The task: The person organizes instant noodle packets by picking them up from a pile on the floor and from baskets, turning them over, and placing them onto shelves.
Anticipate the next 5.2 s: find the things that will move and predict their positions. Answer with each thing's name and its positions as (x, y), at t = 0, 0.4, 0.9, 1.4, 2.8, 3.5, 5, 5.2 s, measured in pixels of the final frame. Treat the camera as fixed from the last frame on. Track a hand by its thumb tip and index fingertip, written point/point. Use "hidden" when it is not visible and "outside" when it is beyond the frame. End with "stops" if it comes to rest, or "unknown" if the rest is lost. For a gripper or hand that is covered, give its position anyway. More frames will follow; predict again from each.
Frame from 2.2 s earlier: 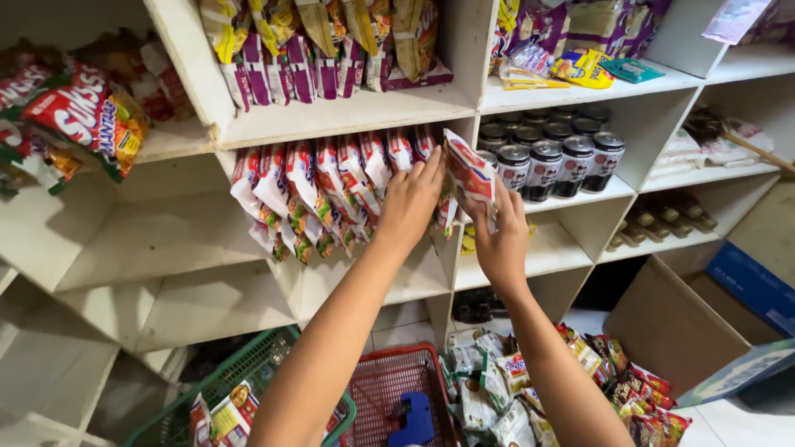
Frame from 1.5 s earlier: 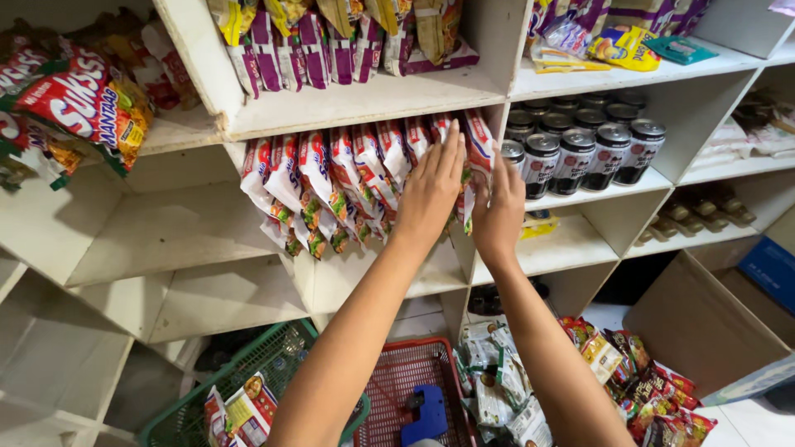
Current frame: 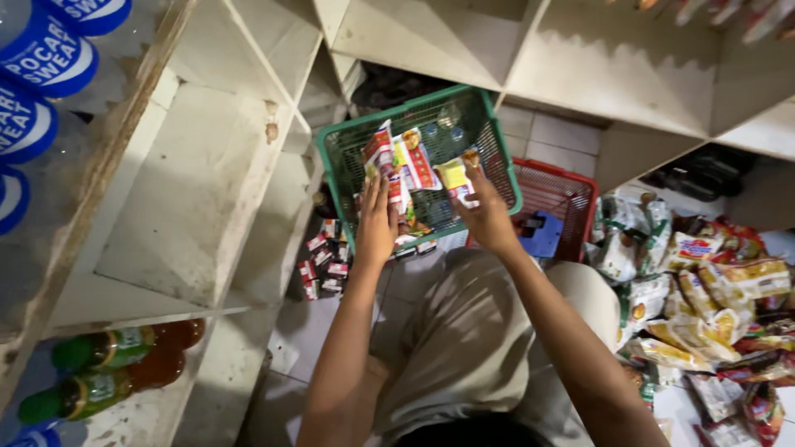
red and white Mie Sedaap noodle packet: (376, 202) (367, 198) (358, 196) (427, 186) outside outside stops
left hand: (396, 207)/(386, 175) (385, 210)/(358, 185) (349, 207)/(331, 183) (395, 190)/(398, 179) outside outside outside outside
right hand: (454, 200)/(468, 162) (394, 210)/(413, 182) (419, 208)/(433, 189) (463, 192)/(472, 176) outside outside outside outside

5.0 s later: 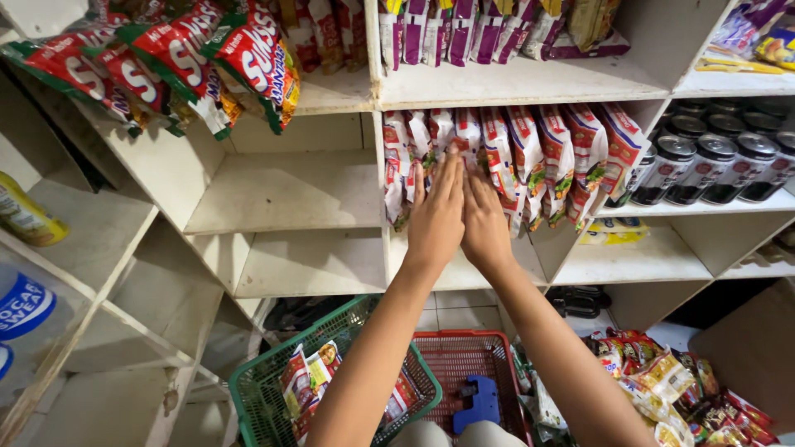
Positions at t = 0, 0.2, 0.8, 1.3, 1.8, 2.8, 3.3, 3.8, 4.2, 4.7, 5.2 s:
red and white Mie Sedaap noodle packet: (624, 147) (624, 147) (624, 147) (624, 147) (624, 147) (624, 147) (624, 147) (624, 147) (624, 147) (624, 147) (637, 127)
left hand: (450, 201)/(455, 159) (457, 200)/(463, 161) (461, 159)/(470, 114) (465, 170)/(473, 134) (468, 162)/(456, 123) (476, 181)/(474, 138) (485, 195)/(493, 144) (529, 178)/(523, 137) (552, 158)/(533, 112) (543, 160)/(539, 121) (554, 157)/(531, 115)
right hand: (461, 208)/(468, 173) (464, 209)/(468, 176) (506, 197)/(523, 163) (498, 178)/(510, 155) (497, 173)/(501, 158) (486, 191)/(496, 158) (537, 199)/(547, 169) (531, 183)/(537, 158) (564, 167)/(599, 132) (568, 164)/(582, 141) (578, 176)/(582, 153)

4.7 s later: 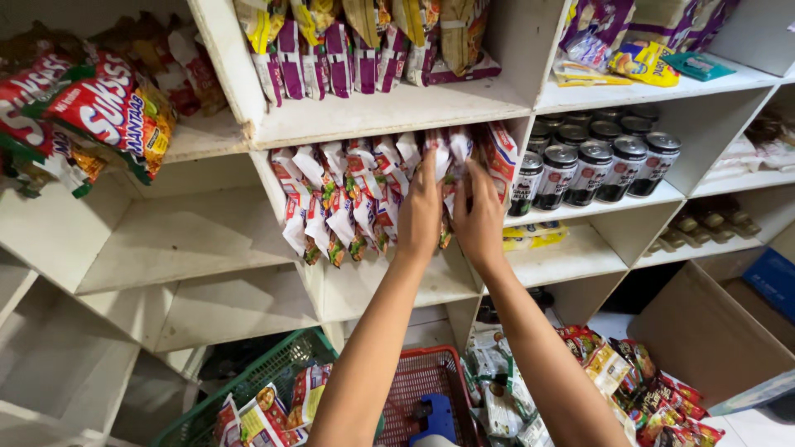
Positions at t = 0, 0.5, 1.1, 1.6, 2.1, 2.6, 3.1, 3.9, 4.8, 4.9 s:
red and white Mie Sedaap noodle packet: (501, 155) (503, 150) (484, 149) stops
left hand: (440, 182)/(427, 146) (444, 179)/(414, 141) (447, 200)/(434, 157) (344, 216)/(312, 186) (346, 208)/(316, 170) (341, 204)/(324, 170) (360, 213)/(356, 167) (443, 223)/(440, 193) (408, 248)/(395, 221) (379, 243)/(356, 217)
right hand: (462, 184)/(472, 161) (471, 195)/(471, 173) (475, 186)/(481, 162) (375, 224)/(368, 191) (348, 216)/(350, 187) (350, 203)/(353, 172) (409, 192)/(409, 166) (478, 210)/(497, 181) (412, 234)/(434, 213) (384, 245)/(386, 216)

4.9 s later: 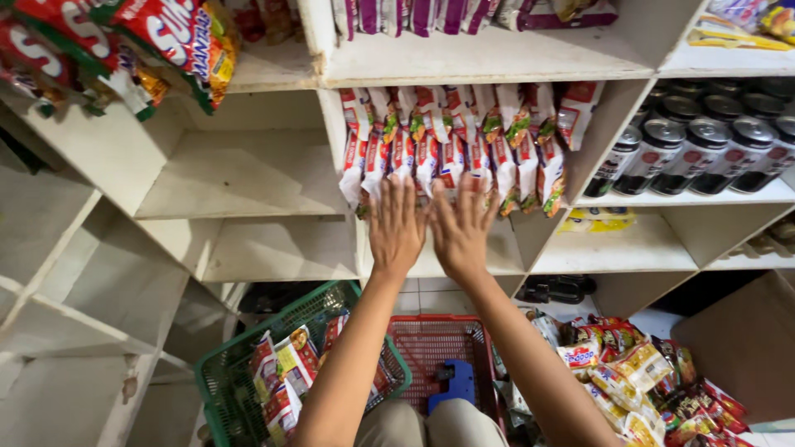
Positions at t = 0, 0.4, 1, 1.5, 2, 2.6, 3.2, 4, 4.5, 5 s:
red and white Mie Sedaap noodle packet: (335, 335) (335, 335) (335, 335) (322, 354) (330, 349) (356, 434) outside outside outside outside
left hand: (427, 210)/(407, 179) (403, 202)/(378, 170) (345, 296)/(317, 260) (313, 391)/(298, 358) (325, 378)/(314, 346) outside/(339, 435) outside outside outside outside
right hand: (433, 212)/(440, 181) (405, 214)/(411, 181) (378, 293)/(376, 254) (330, 378)/(325, 331) (336, 370)/(326, 348) (428, 442)/(429, 405) outside outside outside outside

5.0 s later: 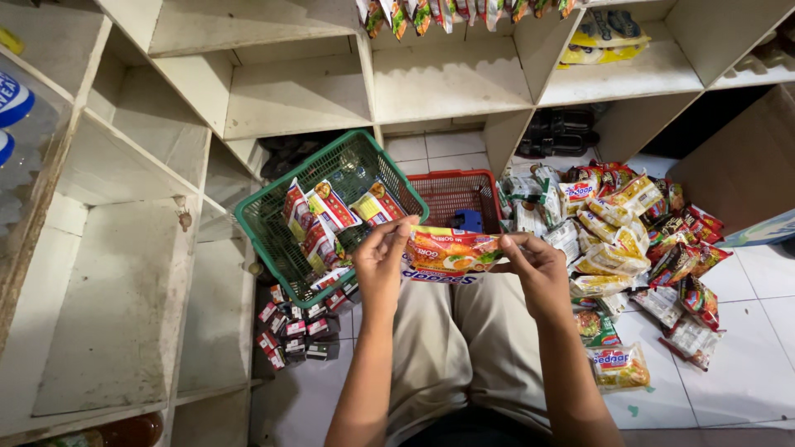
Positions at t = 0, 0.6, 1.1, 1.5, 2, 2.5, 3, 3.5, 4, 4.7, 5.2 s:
red and white Mie Sedaap noodle packet: (451, 253) (443, 249) (474, 216) (448, 183) outside outside outside hidden hidden hidden hidden
red and white Mie Sedaap noodle packet: (320, 246) (320, 246) (320, 246) (320, 246) (320, 246) hidden hidden hidden (330, 246) (340, 211) (395, 231)
left hand: (405, 227)/(410, 217) (429, 214)/(434, 213) (418, 217)/(400, 190) (416, 205)/(415, 192) outside outside outside (321, 180)/(308, 166) (314, 251)/(296, 237) (299, 246)/(281, 232) (329, 236)/(336, 224)
right hand: (507, 241)/(496, 244) (482, 266)/(482, 225) (504, 218)/(491, 203) (487, 203)/(501, 178) (410, 29)/outside outside outside (387, 129)/(388, 108) (330, 239)/(336, 227) (359, 207)/(354, 215) (422, 234)/(407, 235)

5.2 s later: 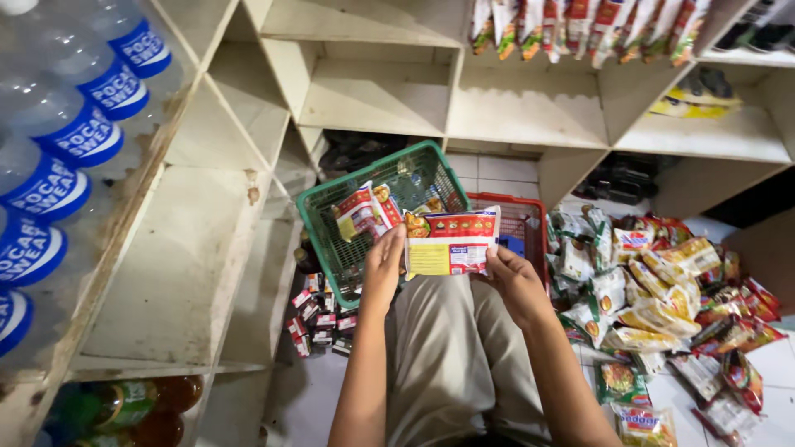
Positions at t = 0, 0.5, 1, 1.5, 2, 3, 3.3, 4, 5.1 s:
red and white Mie Sedaap noodle packet: (451, 242) (496, 266) (508, 275) (512, 282) (508, 279) (527, 264) (528, 257) (491, 265) (504, 295)
left hand: (399, 234)/(404, 224) (442, 243)/(445, 243) (456, 245)/(456, 226) (457, 242)/(461, 239) (453, 241)/(453, 237) (503, 258)/(503, 239) (471, 256)/(451, 228) (437, 254)/(441, 253) (447, 262)/(450, 253)
right hand: (490, 251)/(473, 248) (543, 276)/(524, 280) (557, 270)/(536, 271) (563, 271)/(541, 263) (573, 271)/(560, 259) (543, 274)/(541, 259) (569, 270)/(550, 266) (542, 286)/(537, 291) (561, 279)/(545, 271)

